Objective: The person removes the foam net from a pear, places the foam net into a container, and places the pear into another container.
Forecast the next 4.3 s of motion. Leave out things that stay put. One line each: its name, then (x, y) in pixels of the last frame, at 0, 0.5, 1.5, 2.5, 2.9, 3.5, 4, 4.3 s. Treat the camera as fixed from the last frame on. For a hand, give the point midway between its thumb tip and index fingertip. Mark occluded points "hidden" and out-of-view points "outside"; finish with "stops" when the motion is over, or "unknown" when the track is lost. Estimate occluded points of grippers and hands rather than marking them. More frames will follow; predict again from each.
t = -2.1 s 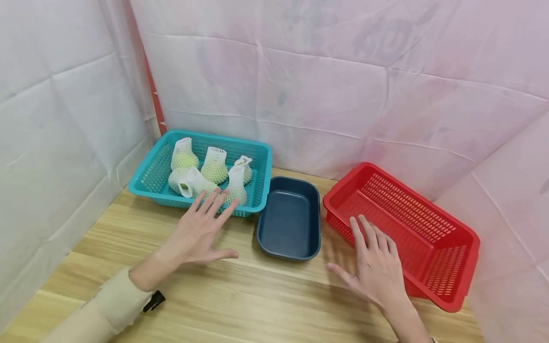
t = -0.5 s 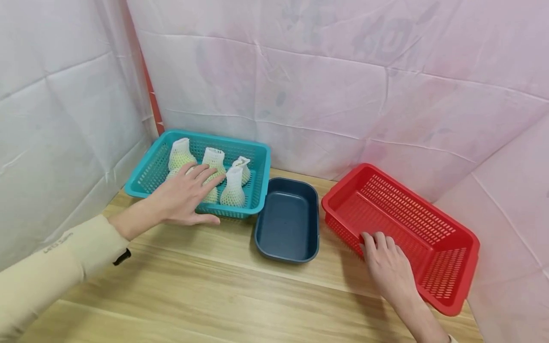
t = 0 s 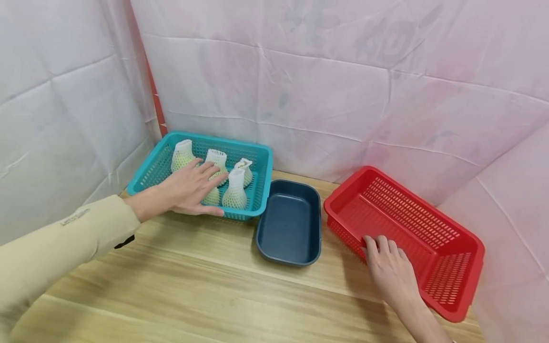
white foam net: (236, 189) (236, 189) (245, 191) (252, 192) (253, 192) (252, 192) (251, 189) (253, 181)
left hand: (230, 194) (233, 191) (249, 195) (251, 197) (252, 198) (251, 198) (247, 196) (248, 189)

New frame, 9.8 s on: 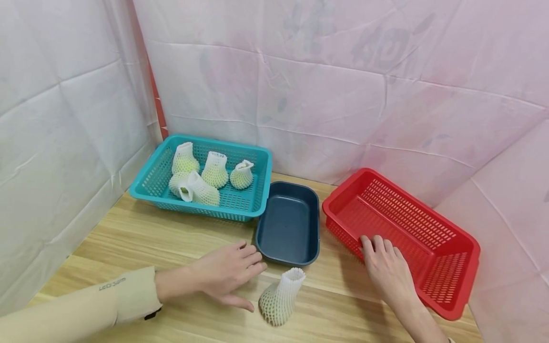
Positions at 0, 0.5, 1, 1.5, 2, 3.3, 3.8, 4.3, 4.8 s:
left hand: (266, 292) (254, 251) (239, 219) (233, 214) stops
right hand: (374, 246) (375, 249) (375, 249) (374, 246) (374, 247) (311, 296) (299, 302) (294, 304) (286, 306)

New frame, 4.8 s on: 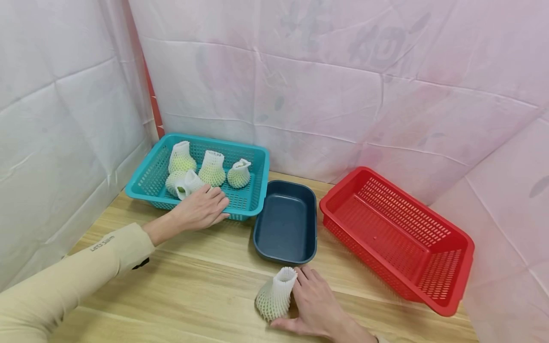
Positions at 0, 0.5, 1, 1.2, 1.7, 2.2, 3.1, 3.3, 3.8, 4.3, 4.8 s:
white foam net: (276, 294) (273, 294) (273, 292) (274, 292) (273, 290) (275, 291) (280, 289) (280, 288) (280, 287) (282, 274) (284, 253)
right hand: (284, 305) (282, 304) (281, 304) (282, 303) (278, 301) (279, 300) (284, 296) (284, 296) (285, 294) (295, 284) (302, 263)

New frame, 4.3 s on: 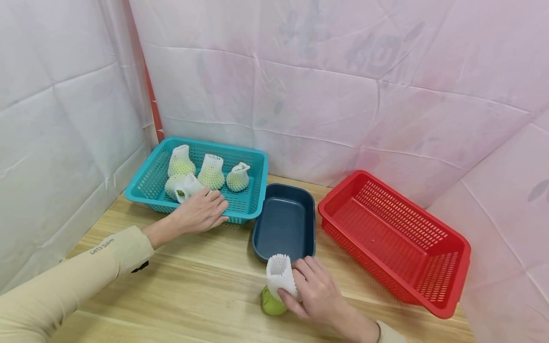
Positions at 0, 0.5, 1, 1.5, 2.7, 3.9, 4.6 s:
white foam net: (280, 276) (283, 255) (276, 246) (278, 239) (279, 225) (283, 232) (283, 232)
right hand: (294, 286) (301, 265) (301, 247) (300, 236) (296, 234) (293, 293) (289, 303)

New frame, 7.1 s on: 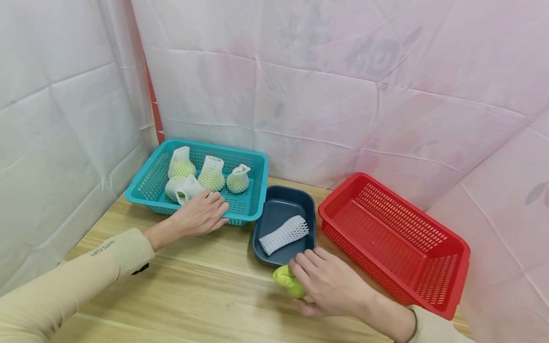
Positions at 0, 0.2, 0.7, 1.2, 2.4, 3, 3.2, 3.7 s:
green pear: (291, 281) (296, 276) (324, 246) (347, 214) (358, 210) stops
right hand: (303, 289) (309, 283) (335, 252) (359, 219) (370, 215) (372, 214) (371, 214) (368, 207)

